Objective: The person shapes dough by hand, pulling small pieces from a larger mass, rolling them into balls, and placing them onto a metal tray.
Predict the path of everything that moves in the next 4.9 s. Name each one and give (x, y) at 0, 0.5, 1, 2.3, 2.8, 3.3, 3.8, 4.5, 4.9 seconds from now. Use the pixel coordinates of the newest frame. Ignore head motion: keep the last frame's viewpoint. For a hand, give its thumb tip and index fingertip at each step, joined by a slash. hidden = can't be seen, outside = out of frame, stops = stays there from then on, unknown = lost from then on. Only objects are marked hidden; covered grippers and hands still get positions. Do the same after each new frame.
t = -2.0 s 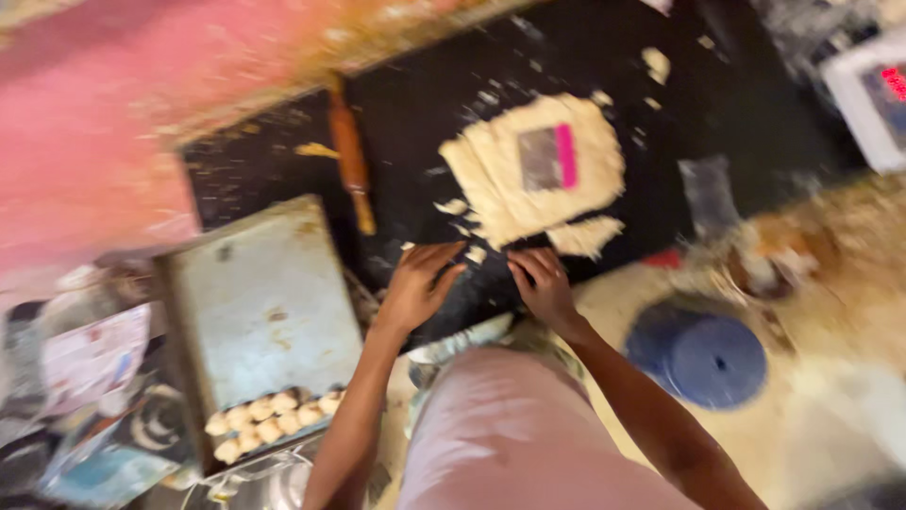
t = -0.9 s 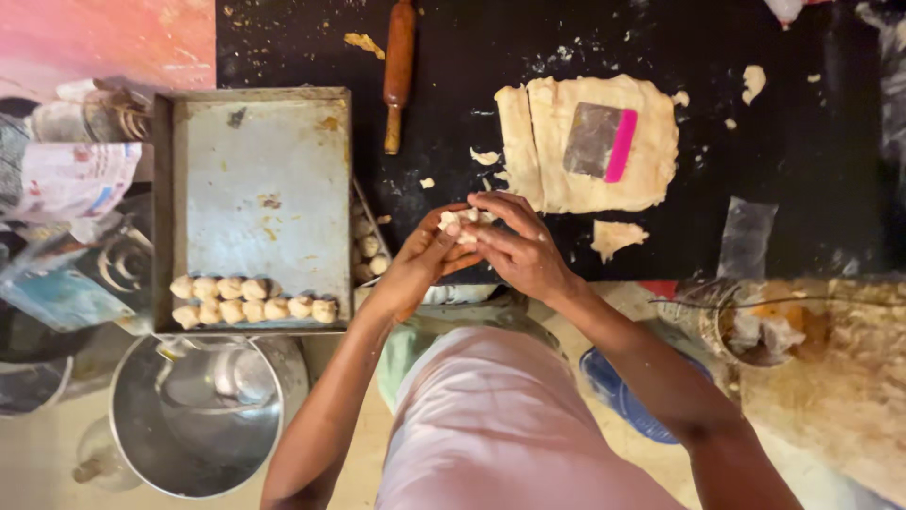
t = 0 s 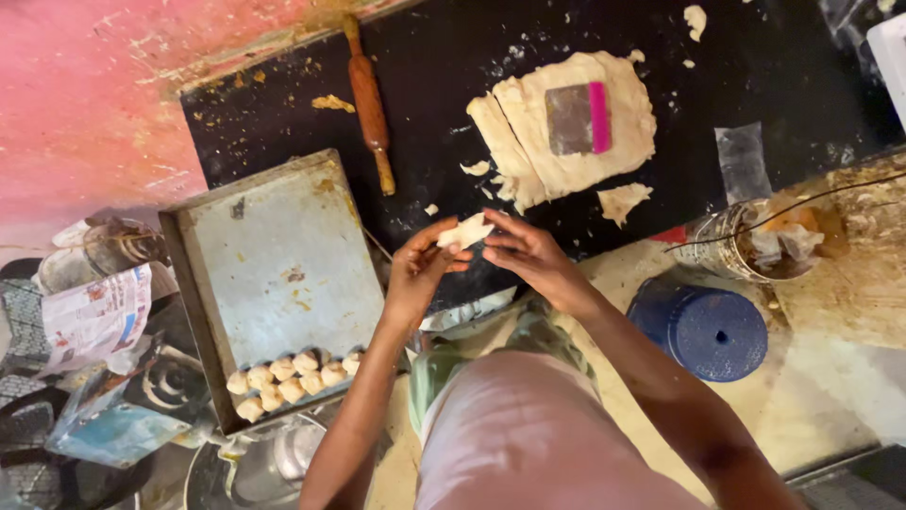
dough scraper with pink handle: (578, 119) (578, 119) (578, 119) (578, 119) (578, 119) (578, 119) (555, 116) (487, 213) (518, 152)
small dough piece: (466, 232) (502, 244) (448, 230) (292, 350) stops
small dough piece: (623, 201) (623, 201) (623, 201) (623, 201) (598, 209) (489, 242) (476, 243) (459, 263) (427, 237)
left hand: (454, 249)/(448, 220) (496, 239)/(506, 221) (449, 240)/(441, 214) (236, 393)/(232, 372) (333, 326)/(336, 304) (475, 253)/(481, 234) (456, 261)/(454, 255) (455, 270)/(451, 256) (420, 246)/(418, 237)
right hand: (495, 246)/(488, 208) (524, 230)/(520, 219) (466, 258)/(456, 251) (250, 331)/(242, 314) (593, 209)/(617, 196) (497, 259)/(491, 236) (541, 142)/(568, 108) (476, 203)/(487, 167) (437, 243)/(431, 216)

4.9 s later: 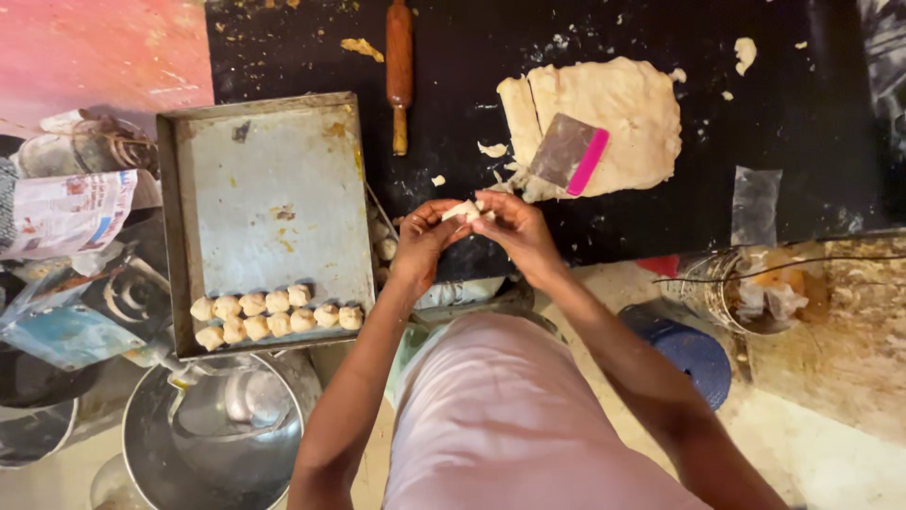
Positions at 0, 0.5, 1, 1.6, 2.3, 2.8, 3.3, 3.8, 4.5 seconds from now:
small dough piece: (463, 211) (444, 215) (432, 209) (421, 215) (370, 224) (281, 298) (306, 302) (326, 288) (326, 288)
small dough piece: hidden hidden hidden (482, 193) (482, 193) (482, 193) (482, 193) (504, 180) (388, 204)
left hand: (458, 218)/(458, 209) (440, 229)/(436, 206) (429, 226)/(439, 201) (419, 225)/(422, 196) (371, 233)/(376, 202) (238, 285)/(232, 241) (306, 311)/(306, 288) (480, 238)/(463, 197) (400, 218)/(371, 187)
right hand: (482, 219)/(480, 191) (440, 221)/(433, 209) (441, 221)/(432, 203) (432, 222)/(425, 210) (391, 252)/(377, 239) (300, 309)/(272, 302) (400, 261)/(385, 249) (517, 192)/(517, 160) (444, 174)/(428, 169)

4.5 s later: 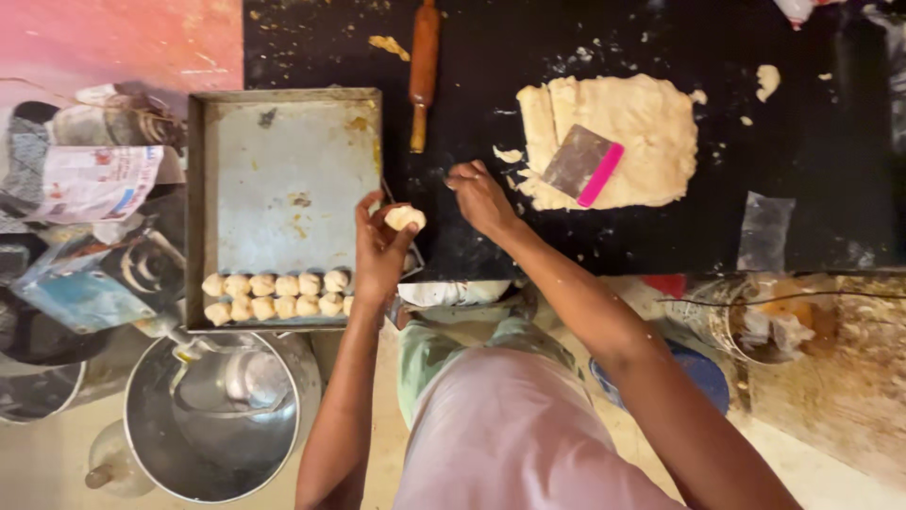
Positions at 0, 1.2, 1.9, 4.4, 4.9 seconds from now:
small dough piece: (405, 217) (452, 194) (432, 244) (394, 281) (394, 281)
left hand: (415, 231)/(390, 200) (460, 211)/(461, 194) (417, 258)/(427, 229) unknown
right hand: (461, 191)/(446, 186) (501, 272)/(498, 257) (430, 239)/(426, 223) unknown

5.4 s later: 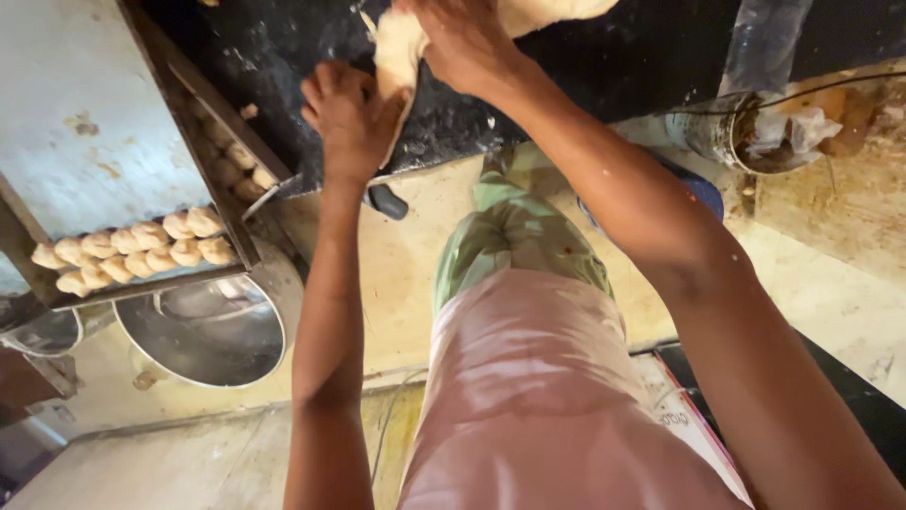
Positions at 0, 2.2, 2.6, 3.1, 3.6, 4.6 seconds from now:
dough scraper with pink handle: hidden outside (336, 77) (398, 32) (501, 57) outside
long dough strip: (396, 57) (563, 33) stops
small dough piece: hidden hidden (325, 159) (319, 148) (340, 102) (403, 112)
left hand: (397, 99)/(366, 92) (344, 182)/(306, 138) (320, 175)/(299, 139) (313, 151)/(313, 142) (328, 137)/(327, 103) (398, 143)/(361, 57)
right hand: (433, 44)/(399, 10) outside (334, 102)/(342, 45) (388, 70)/(401, 23) (498, 57)/(528, 7) (446, 87)/(447, 20)

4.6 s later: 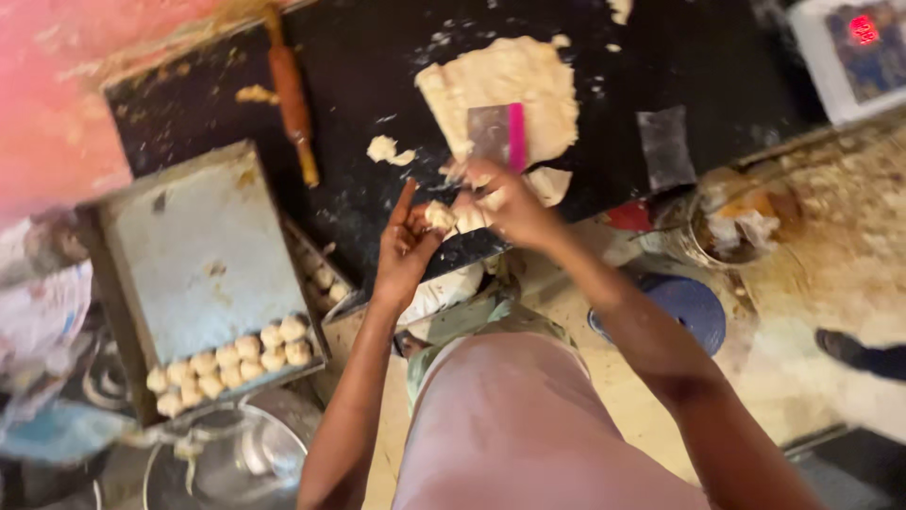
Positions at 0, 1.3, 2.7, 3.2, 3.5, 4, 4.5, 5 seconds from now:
small dough piece: (439, 217) (396, 194) hidden (162, 335) stops
small dough piece: (469, 217) (469, 217) (469, 217) (394, 211) (390, 221) (354, 224) (298, 253) (246, 299)
left hand: (437, 232)/(415, 185) (393, 204)/(393, 179) (131, 336)/(99, 312) (357, 232)/(354, 209) (373, 230)/(353, 190) (326, 243)/(326, 214) (265, 270)/(264, 258) (239, 323)/(213, 289)
right hand: (466, 196)/(464, 161) (406, 184)/(394, 169) (192, 290)/(174, 278) (395, 225)/(381, 204) (389, 211)/(374, 191) (330, 217)/(318, 195) (322, 259)/(325, 216) (217, 330)/(195, 318)

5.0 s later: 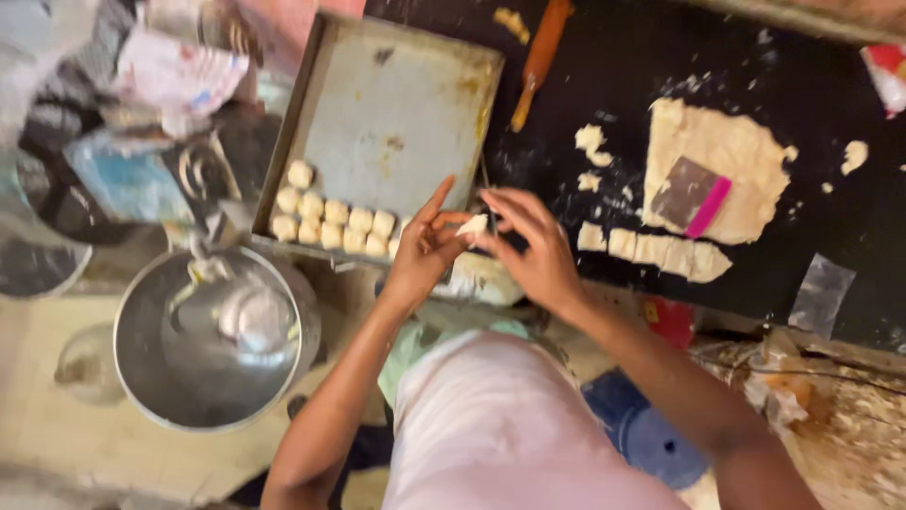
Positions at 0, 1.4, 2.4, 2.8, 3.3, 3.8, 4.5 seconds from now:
small dough piece: (473, 225) (452, 217) stops
small dough piece: (592, 237) (721, 277) (717, 216) (698, 183) (736, 244) (722, 234) (725, 229)
ragged lump of dough scraps: (589, 139) (589, 139) (614, 163) (607, 162) (626, 171) (650, 174) (650, 174)
left hand: (469, 245)/(462, 201) (616, 282)/(615, 269) (640, 165)/(631, 142) (630, 166)/(628, 153) (635, 171)/(636, 158) (664, 233)/(687, 228) (670, 236)/(688, 231)
right hand: (484, 246)/(479, 224) (678, 283)/(687, 266) (666, 229)/(671, 218) (651, 198)/(660, 186) (668, 252)/(689, 239) (685, 240)/(701, 234) (690, 244)/(705, 230)

